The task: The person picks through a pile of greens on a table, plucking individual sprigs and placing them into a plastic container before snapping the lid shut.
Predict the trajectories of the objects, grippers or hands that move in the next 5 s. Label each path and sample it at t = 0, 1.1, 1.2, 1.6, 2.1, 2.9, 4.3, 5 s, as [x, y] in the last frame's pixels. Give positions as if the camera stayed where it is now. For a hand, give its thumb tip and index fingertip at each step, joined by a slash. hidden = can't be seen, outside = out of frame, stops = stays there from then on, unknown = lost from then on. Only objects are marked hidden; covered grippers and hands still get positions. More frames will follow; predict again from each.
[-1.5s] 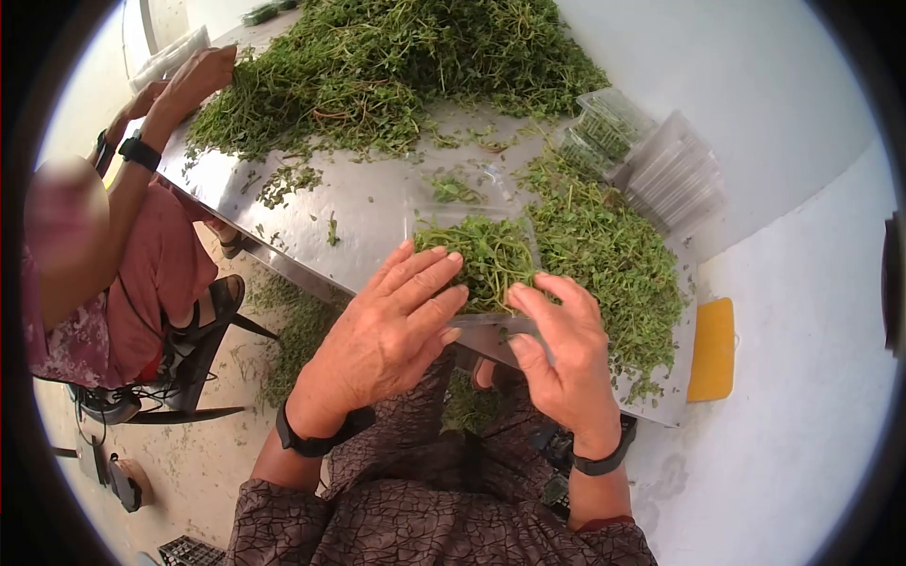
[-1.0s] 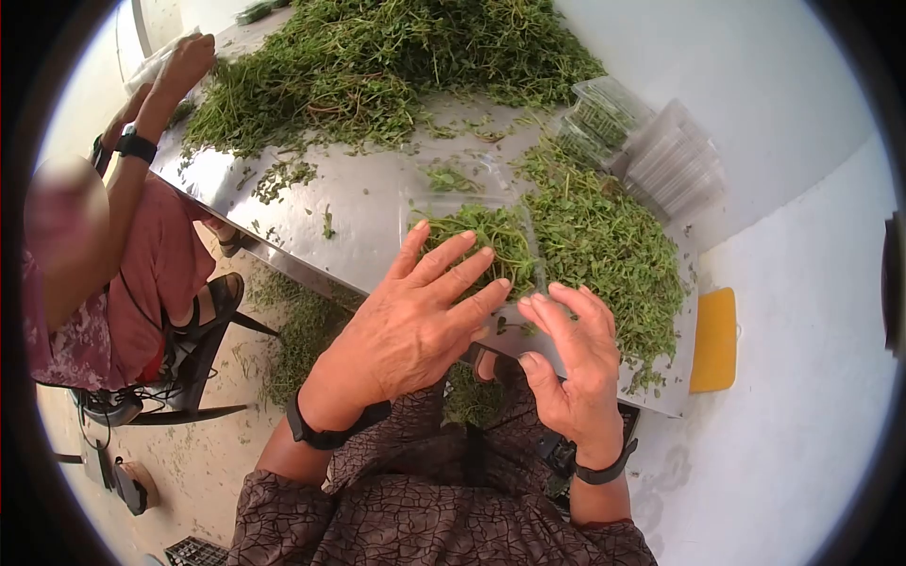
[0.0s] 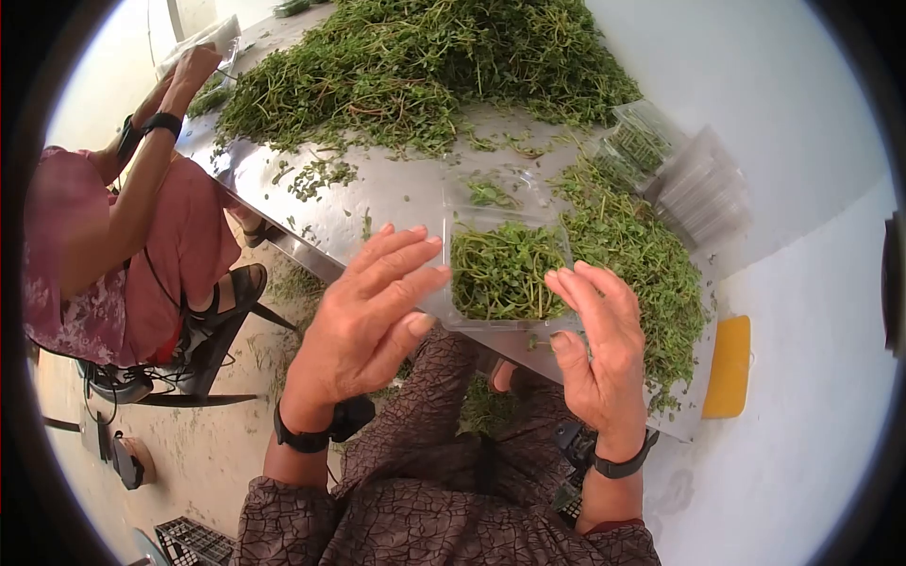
small leafy green sprig: hidden hidden hidden hidden hidden [653, 256] [665, 277] [613, 341]
left hand: [432, 313]/[439, 267] [474, 320]/[468, 274] [485, 321]/[479, 272] [493, 323]/[485, 286] [442, 321]/[457, 287] [423, 337]/[443, 311] [401, 348]/[416, 329] [543, 374]/[568, 335]
right hand: [550, 332]/[565, 275] [541, 313]/[565, 253] [531, 314]/[554, 251] [521, 308]/[537, 259] [643, 299]/[646, 258] [661, 253]/[655, 252] [674, 283]/[666, 264] [629, 334]/[622, 318]

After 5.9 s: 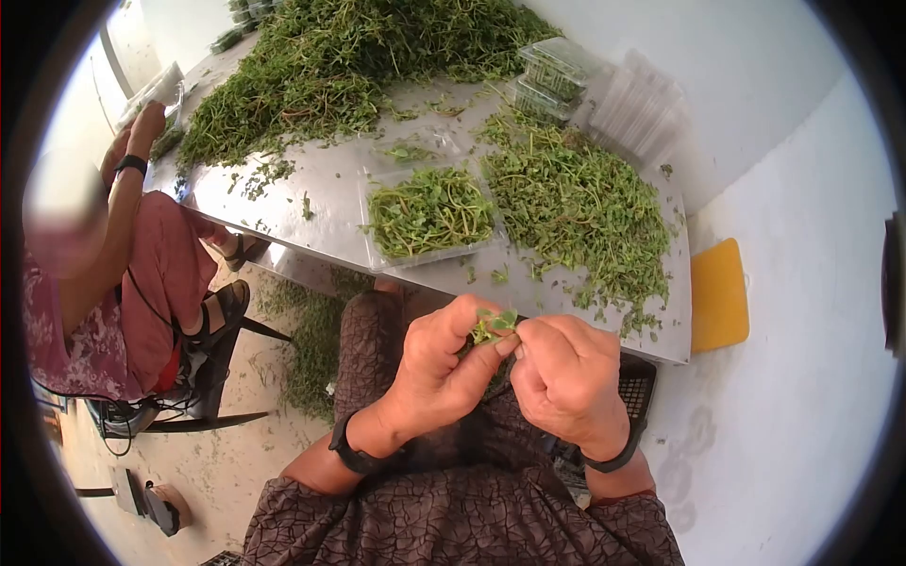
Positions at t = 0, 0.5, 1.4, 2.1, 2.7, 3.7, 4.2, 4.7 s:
small leafy green sprig: [494, 327] [490, 341] [417, 321] hidden hidden hidden hidden hidden
leafy green sprig: hidden hidden hidden hidden hidden [589, 134] [619, 184] [503, 328]
left hand: [506, 345]/[502, 335] [498, 348]/[499, 353] [451, 324]/[457, 317] [390, 236]/[395, 169] [474, 384]/[486, 370] [443, 350]/[451, 347] [446, 355]/[458, 353] [494, 347]/[508, 274]
right hand: [532, 346]/[522, 328] [582, 344]/[559, 346] [547, 334]/[525, 334] [543, 337]/[533, 333] [615, 260]/[616, 249] [591, 141]/[590, 137] [618, 178]/[610, 171] [521, 341]/[515, 324]

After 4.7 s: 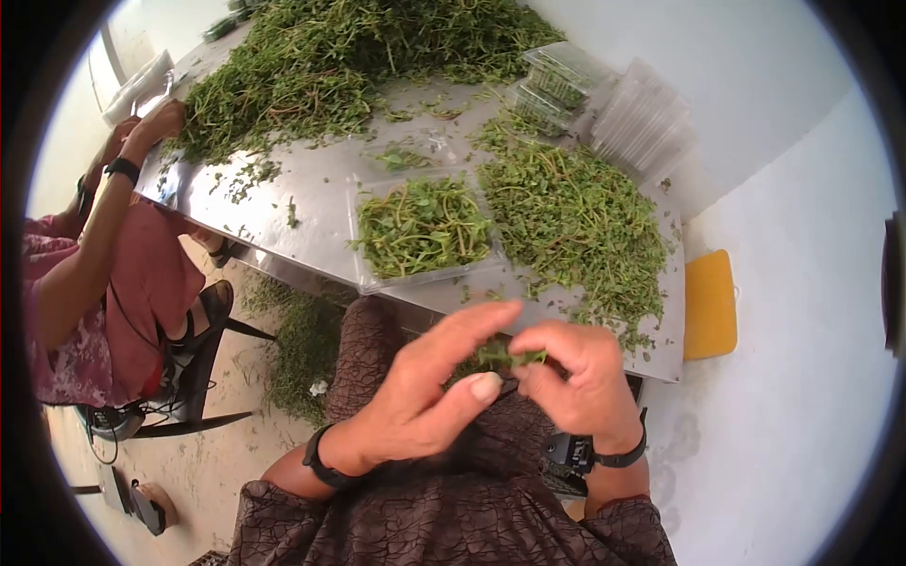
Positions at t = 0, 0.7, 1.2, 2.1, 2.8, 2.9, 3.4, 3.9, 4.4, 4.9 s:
leafy green sprig: [500, 357] [477, 397] [479, 385] [475, 393] [453, 429] [444, 380] [431, 319] hidden hidden hidden
left hand: [493, 384]/[508, 304] [466, 379]/[480, 366] [459, 375]/[497, 365] [458, 387]/[465, 398] [441, 428]/[458, 431] [415, 370]/[450, 378] [407, 313]/[441, 305] [368, 211]/[360, 168] [418, 248]/[418, 196] [421, 268]/[408, 228]
right hand: [518, 370]/[513, 353] [488, 401]/[488, 385] [504, 384]/[504, 374] [500, 393]/[488, 382] [528, 391]/[515, 387] [522, 383]/[510, 378] [479, 362]/[480, 349] [499, 366]/[498, 357] [484, 365]/[486, 358] [523, 350]/[526, 342]

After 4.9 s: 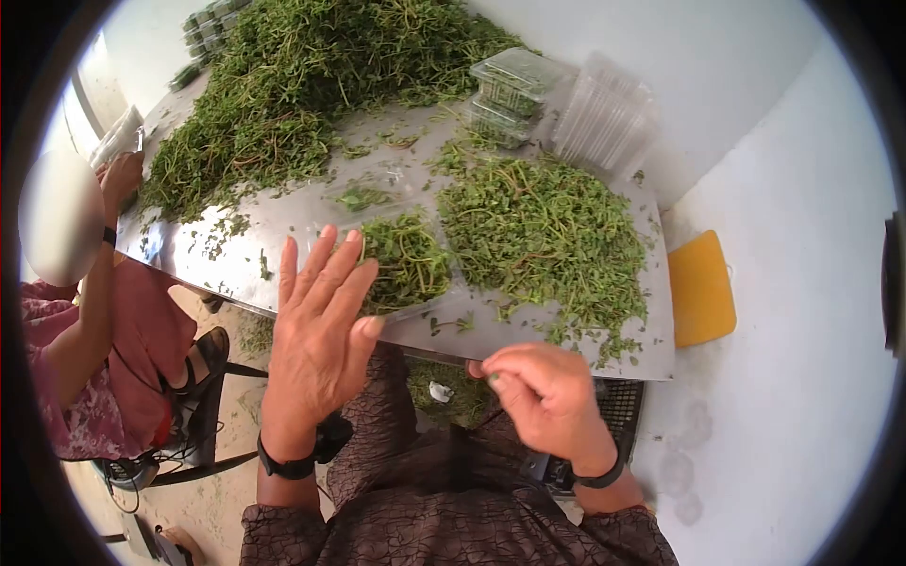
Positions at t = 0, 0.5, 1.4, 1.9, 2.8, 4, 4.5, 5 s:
long-stemmed green sprig: hidden hidden [573, 216] [568, 198] [525, 292] [528, 319] [534, 312] [523, 320]
left hand: [379, 313]/[365, 274] [451, 444]/[445, 433] [450, 436]/[445, 429] [451, 438]/[452, 431] [528, 308]/[538, 286] [521, 322]/[519, 339] [510, 314]/[532, 335] [498, 312]/[531, 322]
right hand: [492, 377]/[494, 370] [588, 237]/[596, 220] [571, 221]/[576, 212] [580, 213]/[577, 217] [519, 326]/[521, 310] [538, 309]/[527, 298] [581, 286]/[568, 279] [521, 367]/[515, 355]

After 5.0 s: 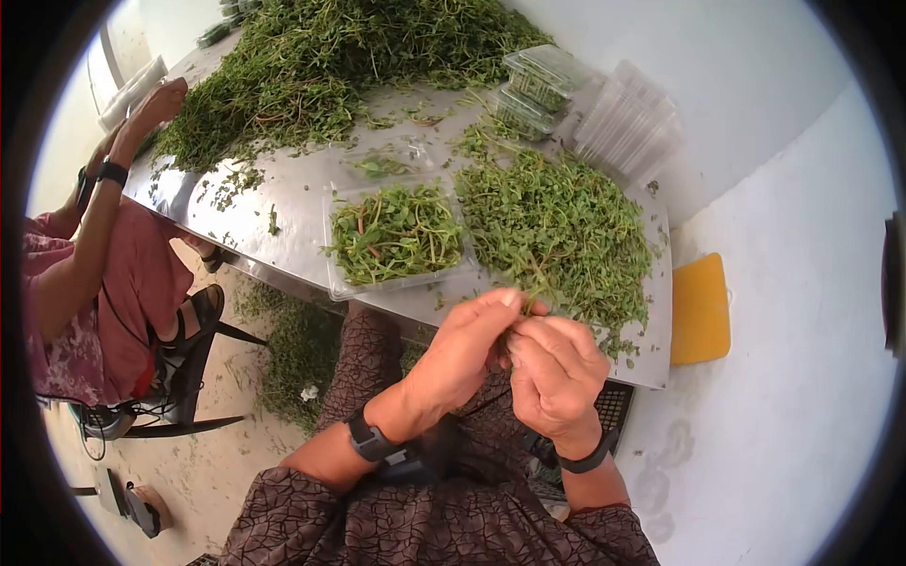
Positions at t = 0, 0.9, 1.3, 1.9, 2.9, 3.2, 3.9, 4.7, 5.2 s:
long-stemmed green sprig: [529, 304] [524, 314] [512, 330] [500, 361] [504, 359] [502, 377] [473, 354] [373, 226] hidden
left hand: [505, 293]/[536, 308] [521, 314]/[529, 336] [518, 327]/[520, 355] [503, 348]/[510, 377] [508, 367]/[518, 370] [495, 394]/[491, 405] [474, 357]/[497, 373] [354, 237]/[360, 215] [354, 260]/[374, 204]
right hand: [522, 351]/[518, 337] [538, 326]/[525, 297] [540, 329]/[535, 314] [602, 331]/[586, 326] [545, 371]/[536, 357] [525, 376]/[519, 362] [531, 369]/[518, 353] [524, 368]/[501, 359] [528, 357]/[507, 353]

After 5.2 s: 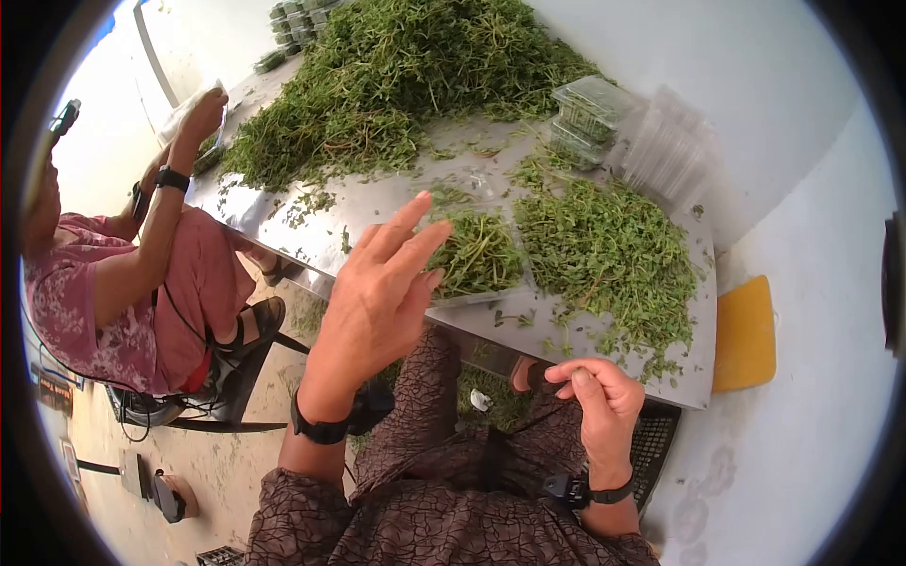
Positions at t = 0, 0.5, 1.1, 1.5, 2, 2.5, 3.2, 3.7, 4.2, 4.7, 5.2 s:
clear plastic clamshell container of greens: [473, 248] [473, 248] [473, 248] [473, 248] [458, 254] stops
sprig with a reddish stem: hidden hidden hidden hidden [624, 269] [632, 270] [589, 248] [493, 246] [476, 234] [490, 232] hidden
left hand: [425, 277]/[445, 228] [385, 310]/[394, 269] [429, 302]/[425, 279] [412, 313]/[418, 279] [402, 307]/[410, 294] [397, 315]/[406, 292] [452, 366]/[464, 336] [403, 333]/[408, 309] [392, 324]/[393, 296] [391, 318]/[397, 302] [393, 318]/[400, 290]
right hand: [577, 370]/[559, 367] [559, 344]/[556, 320] [558, 340]/[564, 306] [620, 307]/[622, 272] [631, 273]/[625, 266] [634, 261]/[631, 258] [587, 257]/[574, 248] [503, 254]/[506, 235] [502, 268]/[501, 236] [508, 239]/[510, 236] [508, 272]/[508, 263]

